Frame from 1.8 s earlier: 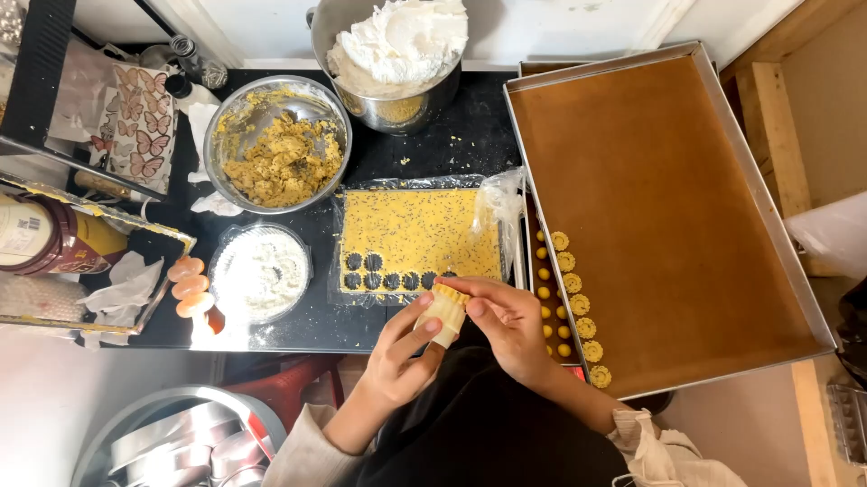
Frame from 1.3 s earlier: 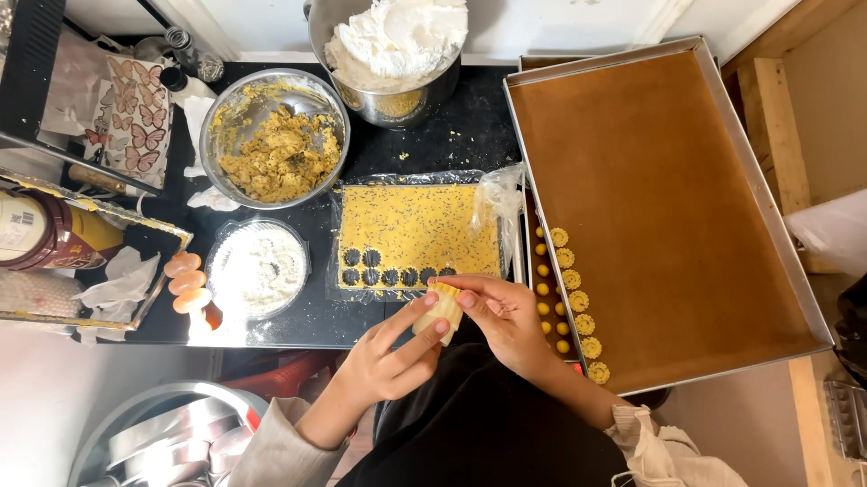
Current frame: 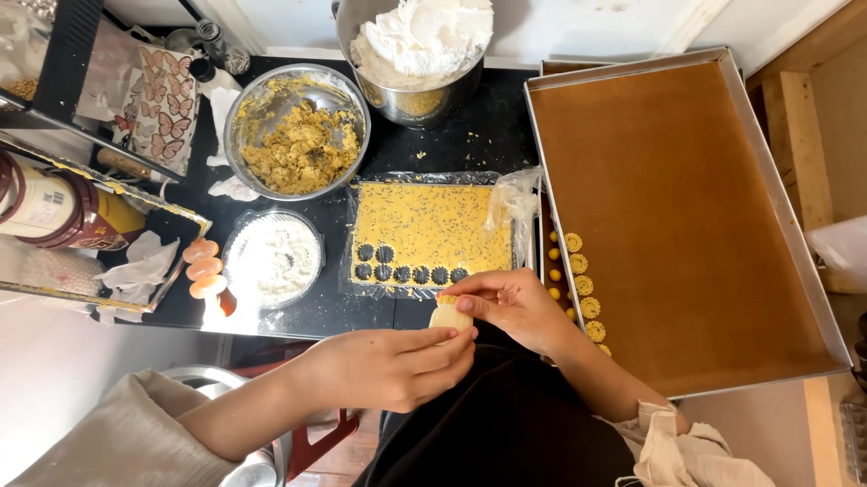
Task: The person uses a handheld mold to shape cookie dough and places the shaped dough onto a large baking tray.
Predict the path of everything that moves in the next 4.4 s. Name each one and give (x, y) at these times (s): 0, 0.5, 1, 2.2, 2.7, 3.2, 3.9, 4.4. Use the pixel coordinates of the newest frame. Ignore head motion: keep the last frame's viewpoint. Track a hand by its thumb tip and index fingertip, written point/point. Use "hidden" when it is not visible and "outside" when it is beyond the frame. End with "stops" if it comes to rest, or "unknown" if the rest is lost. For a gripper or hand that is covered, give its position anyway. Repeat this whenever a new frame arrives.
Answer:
cream plastic cookie mold: (450, 319) (448, 321) (450, 330) (395, 332) (403, 314) (409, 297) (447, 283) (473, 307)
fluted round dough cookie: (448, 299) (445, 301) (445, 310) (573, 198) (563, 220) (568, 223) (560, 222) (560, 222)
left hand: (424, 363)/(466, 345) (417, 358)/(463, 346) (415, 366)/(455, 362) (395, 359)/(394, 357) (398, 343)/(401, 338) (413, 314)/(408, 317) (431, 284)/(443, 271) (444, 309)/(468, 292)
right hand: (460, 303)/(445, 294) (458, 304)/(445, 292) (444, 313)/(437, 311) (572, 197)/(569, 191) (562, 219)/(564, 212) (569, 221)/(569, 214) (517, 284)/(518, 242) (471, 326)/(476, 286)

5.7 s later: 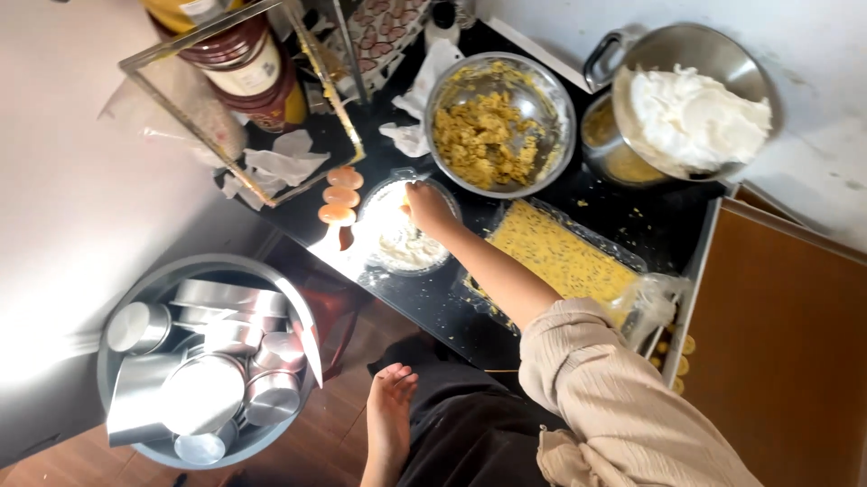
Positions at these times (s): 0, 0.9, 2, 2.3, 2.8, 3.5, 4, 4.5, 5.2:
cream plastic cookie mold: (406, 203) (407, 210) (404, 215) (406, 206) (410, 200) (482, 213) (522, 251) (602, 328) (592, 345)
left hand: (383, 374)/(398, 367) (374, 370)/(382, 362) (369, 368)/(377, 361) (366, 369)/(374, 360) (367, 370)/(375, 362) (404, 346)/(413, 338) (414, 343)/(423, 336) (428, 338)/(435, 332) (420, 328)/(429, 322)
right hand: (401, 207)/(408, 189) (409, 201)/(399, 199) (405, 223)/(403, 202) (406, 216)/(404, 194) (409, 210)/(410, 190) (487, 214)/(477, 199) (529, 248)/(521, 240) (591, 335)/(599, 316) (581, 352)/(593, 332)

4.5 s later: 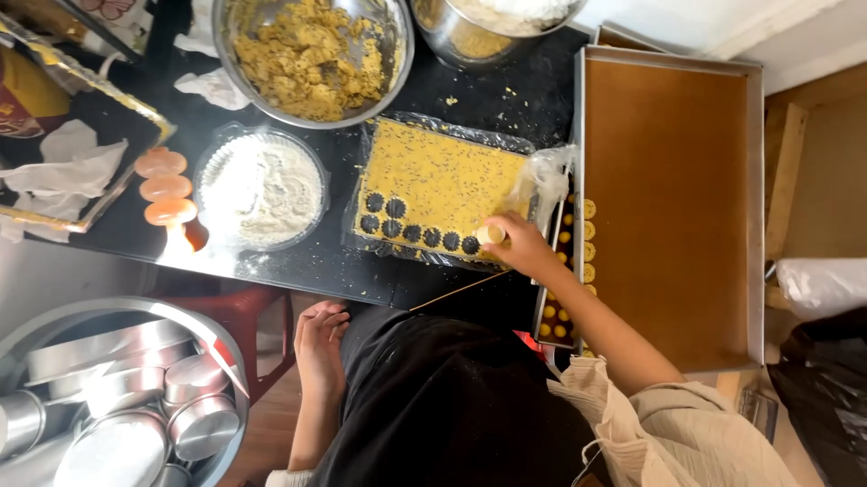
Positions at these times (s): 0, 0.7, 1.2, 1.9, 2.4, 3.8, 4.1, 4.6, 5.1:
cream plastic cookie mold: (490, 235) (489, 253) (487, 254) (482, 252) (482, 255) (525, 277) (547, 306) (531, 300) (557, 299)
fluted round dough cookie: hidden hidden hidden hidden hidden (529, 281) (549, 305) (532, 297) (571, 297)
left hand: (318, 316)/(325, 307) (303, 311)/(312, 301) (307, 310)/(318, 302) (332, 298)/(338, 290) (483, 269)/(483, 242) (505, 254)/(521, 262) (520, 283)/(551, 287) (496, 279)/(525, 278) (533, 298)/(536, 296)
right hand: (482, 246)/(485, 224) (481, 264)/(487, 240) (490, 265)/(486, 243) (490, 265)/(482, 246) (484, 264)/(484, 243) (520, 300)/(541, 260) (542, 319)/(574, 286) (532, 311)/(560, 282) (554, 328)/(565, 278)

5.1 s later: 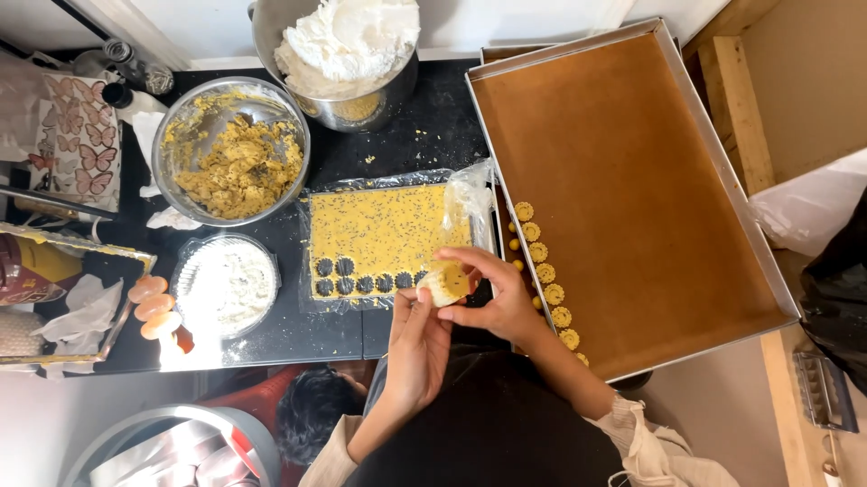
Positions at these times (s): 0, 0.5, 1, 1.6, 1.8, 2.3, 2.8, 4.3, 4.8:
cream plastic cookie mold: (440, 287) (431, 299) (427, 303) (427, 314) (426, 315) (425, 318) (427, 313) (443, 285) (449, 321)
fluted round dough cookie: (454, 280) (449, 287) (447, 288) (442, 292) (444, 293) (437, 298) (439, 290) (459, 268) (472, 300)
left hand: (419, 293)/(426, 291) (423, 313)/(421, 302) (428, 318)/(416, 312) (444, 331)/(424, 333) (443, 333)/(422, 334) (422, 336)/(421, 341) (421, 336)/(419, 342) (460, 327)/(438, 300) (456, 341)/(435, 335)
right hand: (442, 314)/(439, 266) (446, 310)/(449, 274) (448, 323)/(451, 269) (451, 306)/(439, 280) (457, 322)/(442, 273) (452, 317)/(438, 285) (457, 307)/(438, 278) (469, 290)/(465, 263) (486, 329)/(485, 287)

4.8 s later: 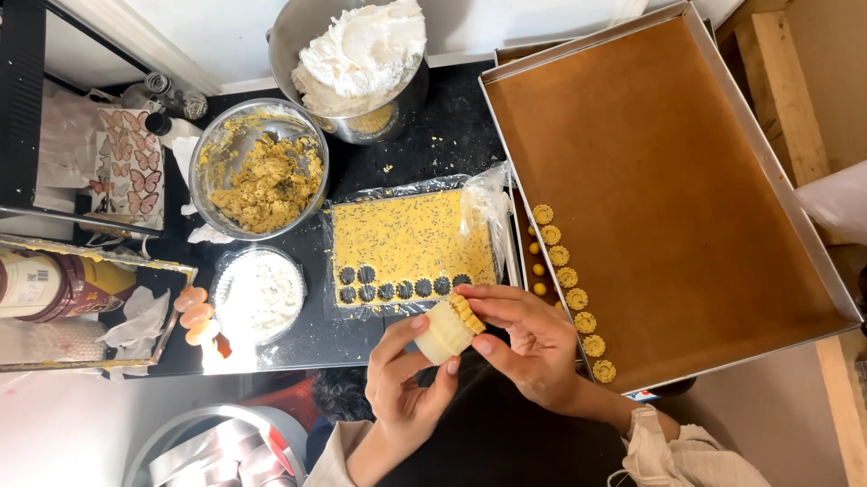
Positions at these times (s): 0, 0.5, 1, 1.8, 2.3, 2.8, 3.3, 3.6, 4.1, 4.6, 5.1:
cream plastic cookie mold: (443, 334) (389, 318) (334, 311) (344, 285) (350, 281) (355, 281) (395, 283) (398, 294) (395, 293) (459, 263) (467, 243)
fluted round dough cookie: (466, 314) (476, 262) (546, 181) (528, 191) stops
left hand: (453, 353)/(430, 348) (391, 340)/(376, 332) (326, 330)/(319, 322) (334, 299)/(325, 295) (341, 293)/(334, 287) (346, 295)/(340, 288) (377, 292)/(396, 280) (382, 298)/(395, 282) (392, 298)/(401, 283) (359, 319)/(380, 306) (446, 315)/(443, 302)
right hand: (479, 343)/(478, 301) (503, 263)/(481, 250) (544, 182)/(545, 170) (530, 187)/(528, 178) (528, 189)/(526, 179) (527, 185)/(527, 178) (461, 240)/(460, 213) (404, 318)/(394, 279) (398, 309)/(378, 278) (458, 277)/(452, 259) (469, 240)/(467, 234)

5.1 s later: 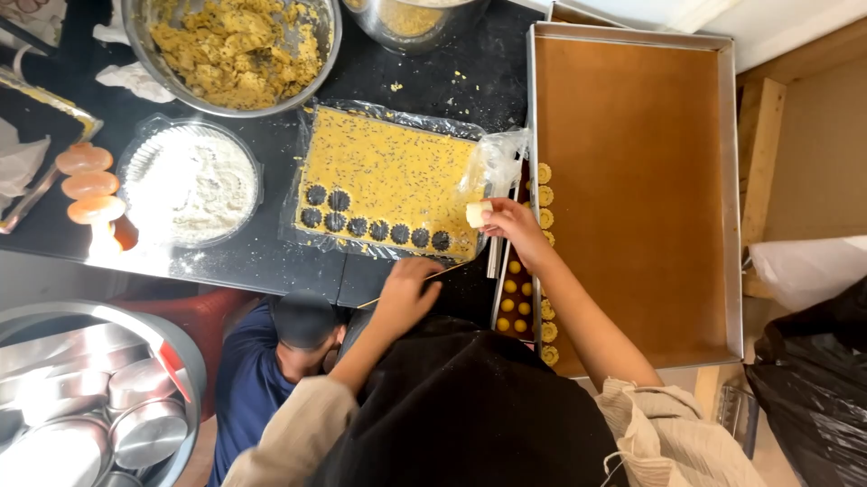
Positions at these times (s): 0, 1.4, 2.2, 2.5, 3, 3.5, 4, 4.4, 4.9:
cream plastic cookie mold: (478, 214) (487, 238) (470, 241) (467, 246) (467, 244) (467, 241) (467, 247) stops
thin wooden skewer: (412, 284) (399, 291) (398, 286) (403, 274) (405, 269) (408, 267) (408, 272) stops
left hand: (438, 284)/(439, 269) (479, 281)/(483, 265) (434, 277)/(440, 265) (437, 281)/(443, 270) (428, 273)/(434, 266) (402, 276)/(406, 270) (403, 278)/(410, 272) (406, 280)/(413, 274) (405, 272)/(411, 266)
right hand: (485, 212)/(479, 203) (484, 248)/(486, 226) (466, 254)/(467, 230) (466, 259)/(465, 235) (464, 257)/(467, 233) (464, 252)/(467, 230) (475, 262)/(461, 239) (470, 258)/(460, 239) (467, 260)/(455, 242)

